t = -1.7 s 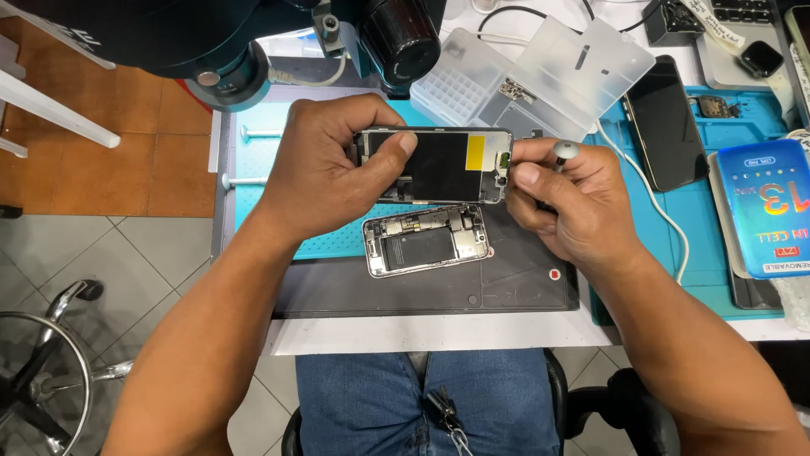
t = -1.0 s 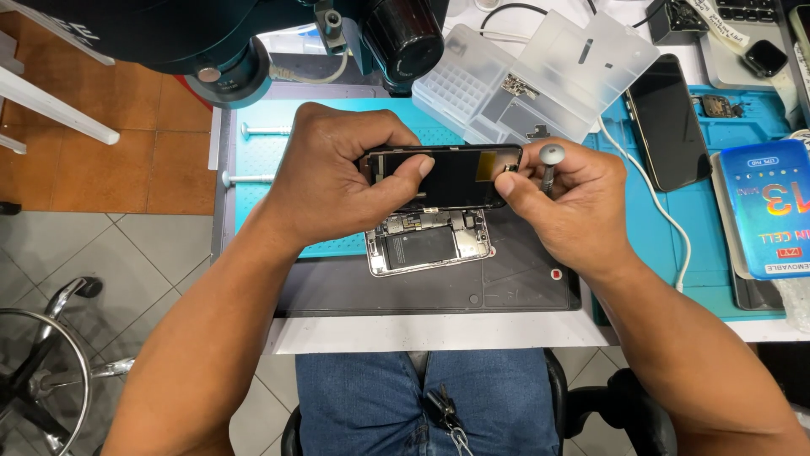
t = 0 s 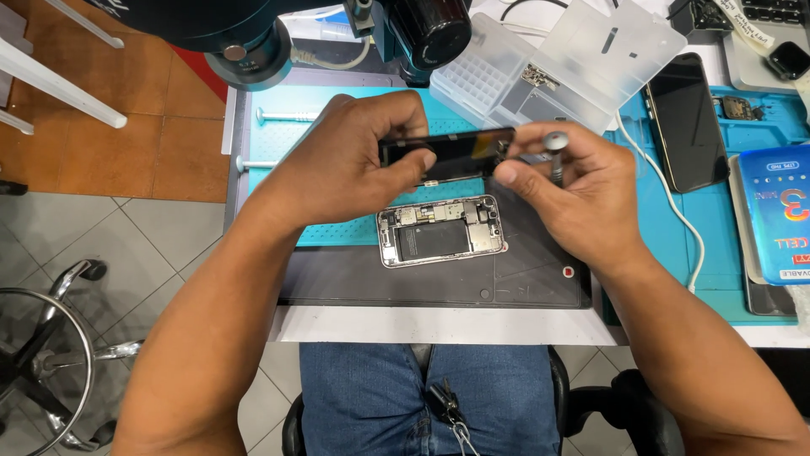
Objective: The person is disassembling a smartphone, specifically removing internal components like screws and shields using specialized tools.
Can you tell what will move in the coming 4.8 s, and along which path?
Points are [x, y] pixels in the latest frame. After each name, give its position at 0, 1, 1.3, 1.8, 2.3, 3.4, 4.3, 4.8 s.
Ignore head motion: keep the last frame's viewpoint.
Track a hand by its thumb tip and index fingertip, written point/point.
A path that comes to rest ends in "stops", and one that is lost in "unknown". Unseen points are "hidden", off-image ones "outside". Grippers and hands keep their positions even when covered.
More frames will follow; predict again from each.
black phone display assembly: [448, 156] [449, 177] [449, 178] [448, 176] [446, 172] [452, 177] stops
dark precision screwdriver with silver cap: [557, 163] [532, 248] [525, 247] [525, 244] [525, 247] [526, 237] stops
left hand: [428, 155]/[407, 158] [426, 182]/[423, 168] [426, 184]/[421, 172] [426, 183]/[421, 170] [421, 177]/[416, 164] [427, 185]/[424, 169] stops
right hand: [499, 171]/[514, 138] [494, 241]/[484, 221] [490, 235]/[483, 220] [490, 237]/[480, 217] [506, 239]/[478, 218] [496, 241]/[482, 215] [497, 239]/[491, 215] [520, 228]/[495, 221]

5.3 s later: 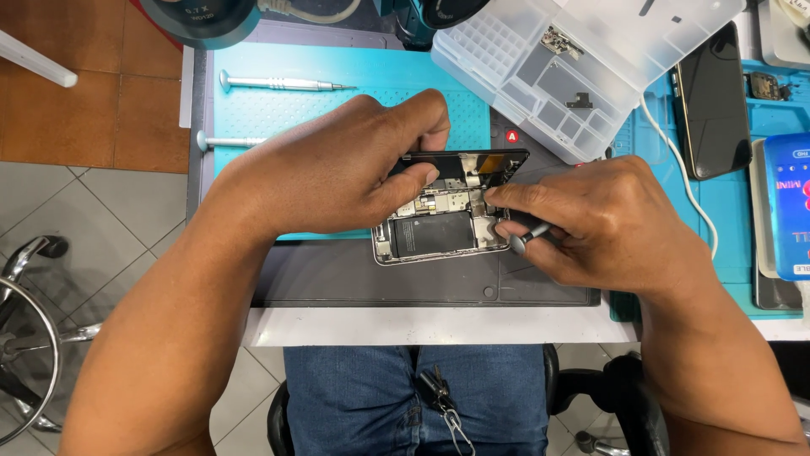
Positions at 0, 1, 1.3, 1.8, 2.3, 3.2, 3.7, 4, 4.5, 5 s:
black phone display assembly: [461, 168] [444, 146] [443, 143] [458, 154] [453, 159] stops
dark precision screwdriver with silver cap: [540, 229] [526, 222] [525, 215] [526, 198] [531, 193] [538, 186] [536, 186] [535, 185] [535, 184] [547, 182]
left hand: [429, 178]/[428, 158] [412, 152]/[409, 136] [411, 149]/[409, 134] [419, 164]/[414, 142] [417, 166]/[409, 149] [422, 167]/[414, 154] [418, 171]/[412, 155] [427, 179]/[421, 160] [421, 182]/[411, 165] [418, 179]/[410, 163]
right hand: [507, 219]/[493, 197] [486, 210]/[496, 195] [493, 195]/[496, 189] [499, 185]/[525, 196] [510, 189]/[527, 184] [514, 180]/[517, 188] [497, 183]/[521, 190] [497, 183]/[512, 184] [500, 189]/[513, 173] [507, 194]/[524, 157]

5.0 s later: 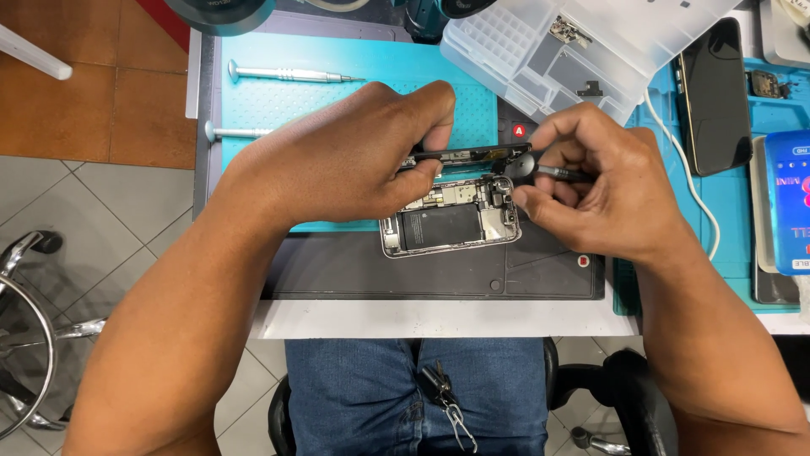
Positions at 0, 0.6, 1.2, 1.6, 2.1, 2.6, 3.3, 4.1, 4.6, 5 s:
black phone display assembly: [463, 157] [464, 156] [465, 154] [466, 154] [470, 159] [471, 158] [468, 159] [472, 165] stops
dark precision screwdriver with silver cap: [557, 174] [730, 188] [597, 273] [592, 273] [568, 247] [556, 236] [532, 258] [525, 255] stops
left hand: [429, 170]/[421, 153] [429, 171]/[422, 154] [432, 172]/[424, 156] [428, 172]/[425, 154] [428, 176]/[430, 149] [424, 171]/[430, 145] [426, 171]/[428, 150] [434, 177]/[437, 155] stops
right hand: [516, 186]/[534, 149] [785, 164]/[697, 182] [557, 256]/[578, 260] [559, 248]/[577, 257] [525, 230]/[550, 232] [514, 222]/[536, 220] [529, 214]/[490, 185] [513, 207]/[492, 186] [502, 207]/[490, 181] [494, 215]/[488, 182]

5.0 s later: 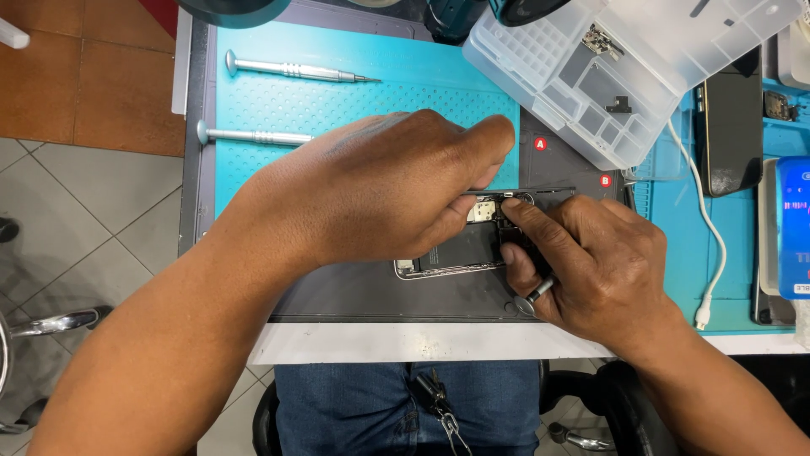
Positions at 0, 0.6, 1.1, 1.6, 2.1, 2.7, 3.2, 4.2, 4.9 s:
black phone display assembly: [500, 193] [500, 193] [498, 188] [498, 188] [498, 191] [499, 185] [501, 182] [495, 176] [491, 176]
dark precision screwdriver with silver cap: [544, 286] [539, 294] [530, 305] [517, 301] [524, 305] [557, 282] [569, 275] [570, 271] [578, 272]
left hand: [455, 203]/[461, 178] [457, 200]/[468, 174] [462, 197]/[467, 171] [459, 198]/[465, 174] [459, 198]/[469, 174] [459, 195]/[465, 174] [461, 192]/[471, 168] [455, 183]/[460, 164] [448, 175]/[452, 166]
right hand: [516, 238]/[511, 203] [510, 251]/[505, 209] [499, 266]/[504, 211] [483, 271]/[501, 204] [484, 270]/[504, 213] [496, 269]/[507, 210] [501, 269]/[507, 214] [505, 264]/[506, 214] [509, 268]/[507, 211]

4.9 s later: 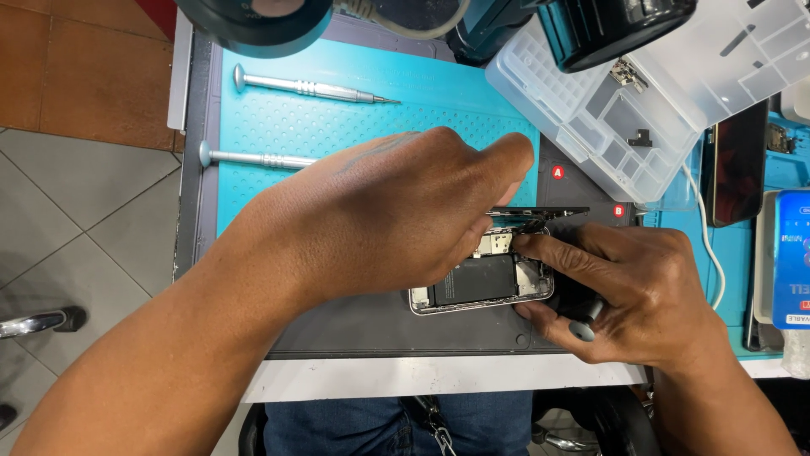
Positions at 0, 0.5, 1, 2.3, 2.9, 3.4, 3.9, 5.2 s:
dark precision screwdriver with silver cap: [594, 312] [595, 313] [601, 307] [589, 294] [586, 296] [585, 293] [579, 296] [571, 289]
left hand: [467, 211]/[473, 201] [470, 216]/[467, 201] [459, 209]/[456, 197] [454, 211]/[452, 198] [453, 212]/[453, 197] [455, 214]/[451, 198] [461, 218]/[457, 197] [439, 215]/[460, 199]
right hand: [521, 301]/[521, 244] [521, 298]/[524, 247] [533, 297]/[518, 244] [542, 290]/[522, 242] [542, 290]/[523, 240] [545, 285]/[521, 240] [549, 295]/[523, 243] [558, 286]/[524, 242]

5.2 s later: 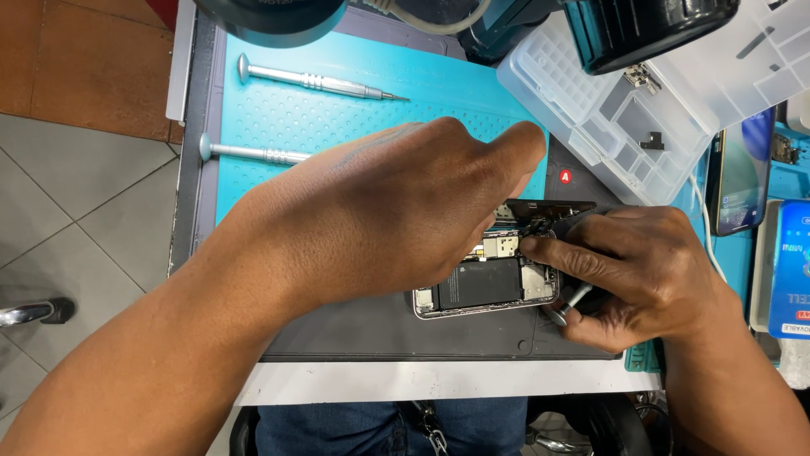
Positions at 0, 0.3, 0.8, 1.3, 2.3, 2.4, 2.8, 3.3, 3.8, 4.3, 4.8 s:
black phone display assembly: [519, 212] [519, 211] [518, 210] [516, 212] [514, 213] [515, 212] [518, 215] [516, 209] [529, 218] [532, 225] [546, 227]
dark precision screwdriver with silver cap: [577, 296] [576, 294] [576, 296] [575, 298] [559, 308] [562, 308] [578, 345] [581, 332] [617, 314] [625, 274] [624, 276]
left hand: [446, 219]/[470, 203] [437, 221]/[471, 204] [435, 225]/[467, 207] [438, 220]/[467, 205] [427, 216]/[459, 207] [430, 213]/[460, 207] [442, 216]/[462, 207] [449, 213]/[492, 192] [465, 225]/[509, 204] [522, 238]/[524, 206] [524, 235]/[518, 222]
right hand: [564, 293]/[530, 247] [564, 291]/[528, 246] [561, 292]/[529, 248] [558, 304]/[531, 249] [541, 313]/[527, 248] [546, 313]/[530, 247] [546, 327]/[556, 277] [539, 315]/[567, 257] [593, 272]/[597, 255] [571, 241]/[583, 224] [571, 237]/[588, 212]

